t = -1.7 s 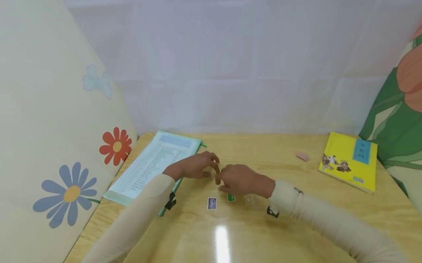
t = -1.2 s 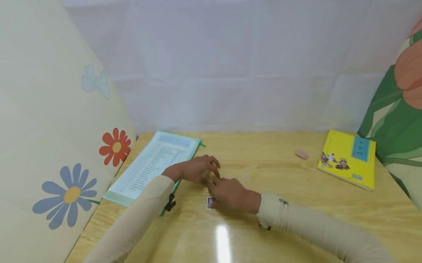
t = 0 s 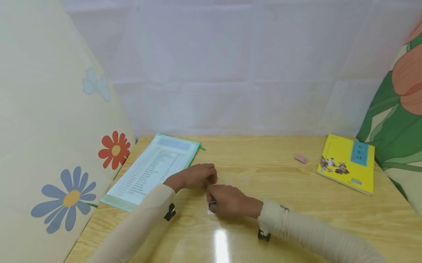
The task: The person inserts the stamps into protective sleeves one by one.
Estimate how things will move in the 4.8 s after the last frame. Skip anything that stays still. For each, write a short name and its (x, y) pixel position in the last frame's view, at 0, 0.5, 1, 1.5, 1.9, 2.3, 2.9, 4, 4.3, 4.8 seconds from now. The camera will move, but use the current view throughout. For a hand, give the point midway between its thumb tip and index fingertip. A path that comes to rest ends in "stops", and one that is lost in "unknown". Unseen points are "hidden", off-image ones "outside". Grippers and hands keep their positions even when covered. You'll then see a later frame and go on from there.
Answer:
purple stamp: (212, 208) (212, 200) (226, 163) (225, 165) (225, 161) stops
clear protective sleeve: hidden hidden (214, 176) (218, 171) (221, 168) (221, 167) stops
left hand: (200, 182) (201, 180) (205, 169) (209, 165) (212, 164) (213, 164) (212, 161) (210, 156) (210, 156) (210, 164)
right hand: (196, 203) (195, 196) (211, 160) (212, 162) (212, 158) stops

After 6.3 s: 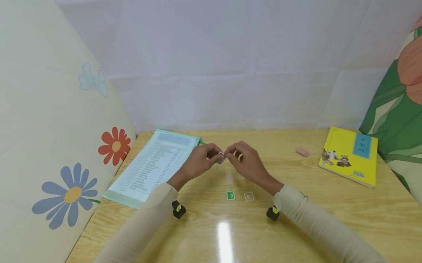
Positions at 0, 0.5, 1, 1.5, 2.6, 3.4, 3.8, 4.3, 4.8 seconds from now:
purple stamp: (221, 158) (220, 160) (220, 165) (214, 168) hidden hidden hidden hidden hidden
clear protective sleeve: (221, 159) (220, 161) (220, 166) (214, 169) hidden hidden hidden hidden hidden
left hand: (211, 156) (210, 157) (209, 159) (203, 162) (204, 171) (217, 179) (216, 177) (215, 176) (214, 169)
right hand: (212, 154) (211, 155) (210, 158) (212, 165) (214, 192) stops

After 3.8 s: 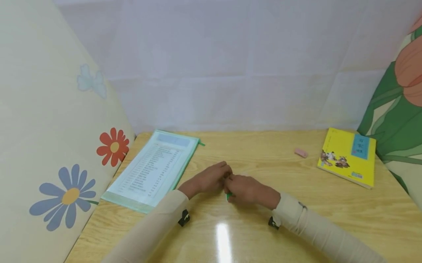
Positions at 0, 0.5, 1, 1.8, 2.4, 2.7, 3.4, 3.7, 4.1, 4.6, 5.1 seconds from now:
green stamp: (229, 197) (229, 196) (230, 194) (235, 168) (235, 159) (234, 158) stops
clear protective sleeve: hidden hidden (225, 173) (224, 168) (223, 161) stops
left hand: (215, 178) (214, 177) (213, 170) (214, 168) (211, 160) stops
right hand: (214, 195) (214, 195) (214, 193) (217, 168) (219, 158) stops

